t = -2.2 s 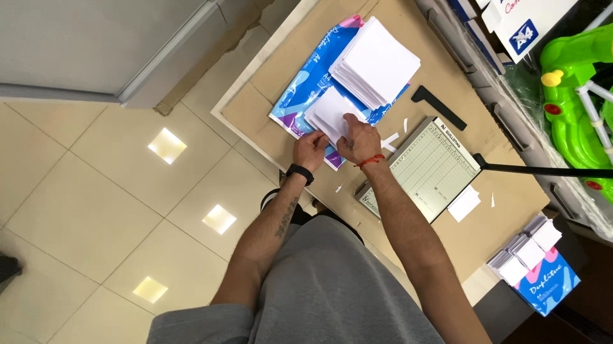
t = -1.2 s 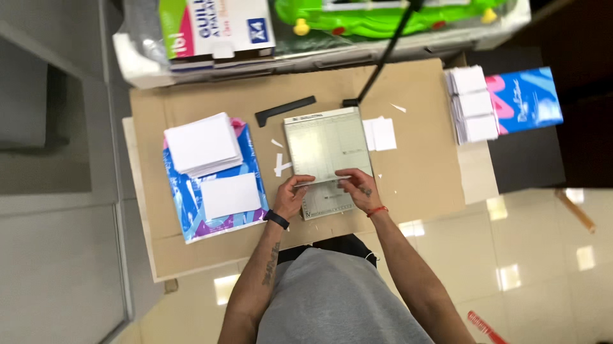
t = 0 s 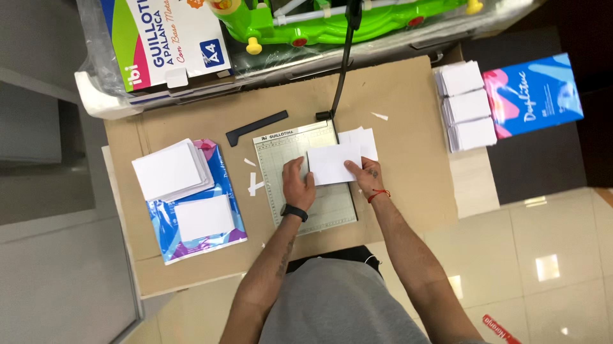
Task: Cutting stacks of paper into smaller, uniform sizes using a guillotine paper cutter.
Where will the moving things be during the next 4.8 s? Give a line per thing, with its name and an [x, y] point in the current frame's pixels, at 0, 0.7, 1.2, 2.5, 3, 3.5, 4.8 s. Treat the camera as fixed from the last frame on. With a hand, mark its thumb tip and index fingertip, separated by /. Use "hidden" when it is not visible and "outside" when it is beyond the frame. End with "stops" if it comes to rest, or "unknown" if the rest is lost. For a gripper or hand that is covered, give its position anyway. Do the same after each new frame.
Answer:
black guillotine blade lever: [346, 53] [346, 53] [346, 53] [346, 53] [346, 53] [360, 107] [353, 98]
thin bunch of white paper sheets: [334, 163] [342, 146] stops
left hand: [309, 171]/[301, 155] [337, 159]/[336, 144] stops
right hand: [340, 161]/[343, 163] [344, 142]/[347, 142] [344, 140]/[346, 141] [343, 143]/[345, 143] [370, 68]/[378, 55] [361, 97]/[373, 110] [366, 71]/[373, 64]

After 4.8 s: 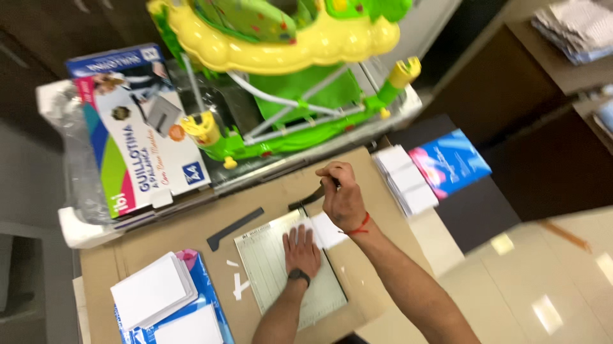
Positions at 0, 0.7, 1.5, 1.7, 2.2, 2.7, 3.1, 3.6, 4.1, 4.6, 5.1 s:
black guillotine blade lever: [318, 193] [317, 166] stops
left hand: [315, 242]/[311, 228] [316, 249]/[310, 230] [319, 255]/[318, 235] [319, 261]/[316, 241] outside outside outside outside stops
right hand: [324, 174]/[328, 170] [326, 212]/[322, 214] [350, 243]/[354, 243] [345, 269]/[347, 268] outside/[240, 340] outside/[188, 337] outside/[194, 332] [212, 328]/[214, 324] outside/[201, 336] outside/[193, 333] outside/[187, 335]

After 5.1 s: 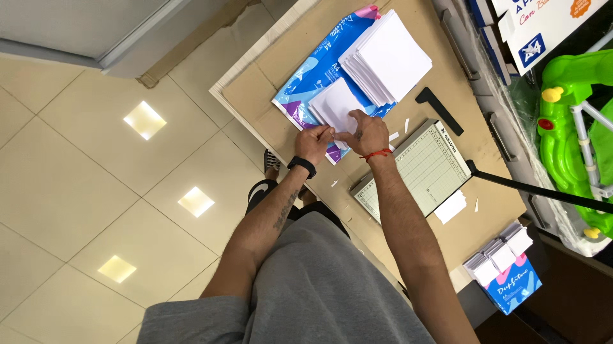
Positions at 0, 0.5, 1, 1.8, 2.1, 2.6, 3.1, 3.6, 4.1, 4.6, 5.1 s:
thin bunch of white paper sheets: [340, 108] [340, 108] [338, 107] [337, 105] [336, 110] [396, 175] [394, 197] [394, 195] [413, 201] [394, 214] [405, 216]
left hand: [333, 129]/[335, 130] [334, 129]/[335, 129] [333, 129]/[334, 129] [332, 128]/[334, 129] [329, 131]/[326, 130] [387, 163]/[393, 164] [392, 190]/[398, 189] [395, 192]/[403, 193] [409, 202]/[408, 189] [399, 206]/[393, 207] [413, 216]/[420, 206]
right hand: [339, 135]/[348, 116] [338, 134]/[350, 114] [340, 133]/[351, 114] [341, 130]/[349, 111] [348, 135]/[349, 125] [415, 191]/[418, 187] [410, 215]/[413, 209] [407, 209]/[408, 204] [428, 223]/[425, 220] [409, 227]/[406, 227] [429, 228]/[425, 230]

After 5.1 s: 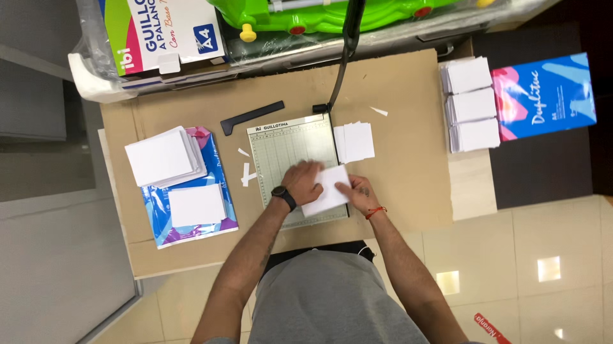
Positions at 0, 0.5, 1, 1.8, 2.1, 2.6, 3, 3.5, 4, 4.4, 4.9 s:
black guillotine blade lever: [345, 55] [345, 55] [345, 55] [345, 55] [345, 55] [336, 65] [342, 164] [341, 172] [353, 175] [335, 73] [337, 69]
thin bunch of white paper sheets: [323, 189] [334, 141] [333, 140] [334, 141] [338, 142] [332, 143] [332, 143] [339, 145] [339, 141] [337, 143] [334, 144]
left hand: [320, 186]/[321, 170] [321, 156]/[325, 140] [322, 157]/[324, 140] [322, 157]/[325, 141] [324, 157]/[326, 141] [324, 156]/[328, 138] [327, 156]/[326, 136] [328, 156]/[330, 137] [327, 154]/[328, 135] [326, 153]/[325, 136] [324, 160]/[322, 141]
right hand: [331, 184]/[333, 187] [339, 139]/[341, 143] [338, 138]/[339, 140] [339, 140]/[340, 142] [353, 127]/[360, 120] [324, 17]/outside [358, 223]/[364, 215] [346, 231]/[356, 222] [359, 213]/[373, 201] [342, 43]/[357, 62] [348, 118]/[344, 125]

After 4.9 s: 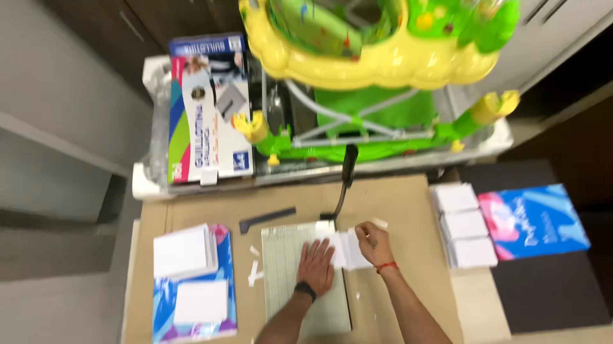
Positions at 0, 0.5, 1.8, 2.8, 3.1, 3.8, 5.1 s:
thin bunch of white paper sheets: [345, 250] [361, 248] [366, 237] stops
thin bunch of white paper sheets: [201, 302] [201, 302] [201, 302] [198, 294] [198, 293] [224, 276] [312, 298]
left hand: [335, 264]/[334, 245] [344, 270]/[340, 246] outside outside/[221, 342] outside/[220, 343] [229, 325]/[229, 308] [299, 288]/[304, 281]
right hand: [358, 227]/[354, 232] [368, 249]/[372, 249] [218, 325]/[211, 300] [218, 307]/[206, 290] [218, 316]/[206, 291] [231, 286]/[234, 276] [321, 297]/[323, 297]

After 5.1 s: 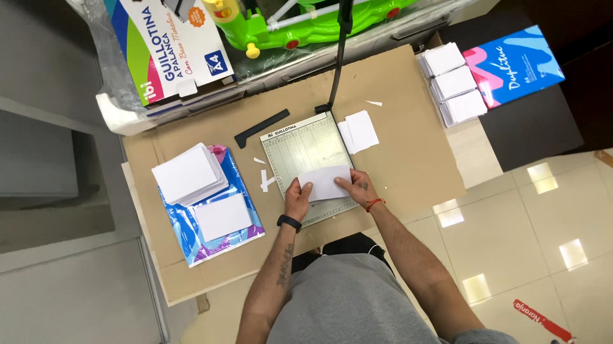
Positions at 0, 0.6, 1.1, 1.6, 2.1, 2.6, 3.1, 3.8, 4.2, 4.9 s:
black guillotine blade lever: [340, 55] [340, 55] [340, 55] [340, 55] [340, 55] [336, 25] [334, 32] [355, 143] [350, 165] [364, 134]
thin bunch of white paper sheets: [324, 183] [340, 140] [342, 134] [341, 133] [345, 134] [340, 133] [338, 133] [336, 133] [347, 134] [343, 131]
left hand: [308, 181]/[311, 175] [325, 151]/[327, 139] [332, 146]/[331, 135] [332, 146]/[331, 135] [334, 146]/[333, 135] [332, 143]/[330, 131] [331, 146]/[330, 130] [332, 147]/[330, 131] [332, 149]/[332, 134] [333, 144]/[330, 130]
right hand: [332, 178]/[335, 177] [344, 133]/[347, 135] [343, 128]/[345, 129] [343, 126]/[344, 128] [358, 97]/[362, 93] outside outside [376, 189]/[382, 181] [370, 225]/[373, 215] [382, 160]/[389, 145]

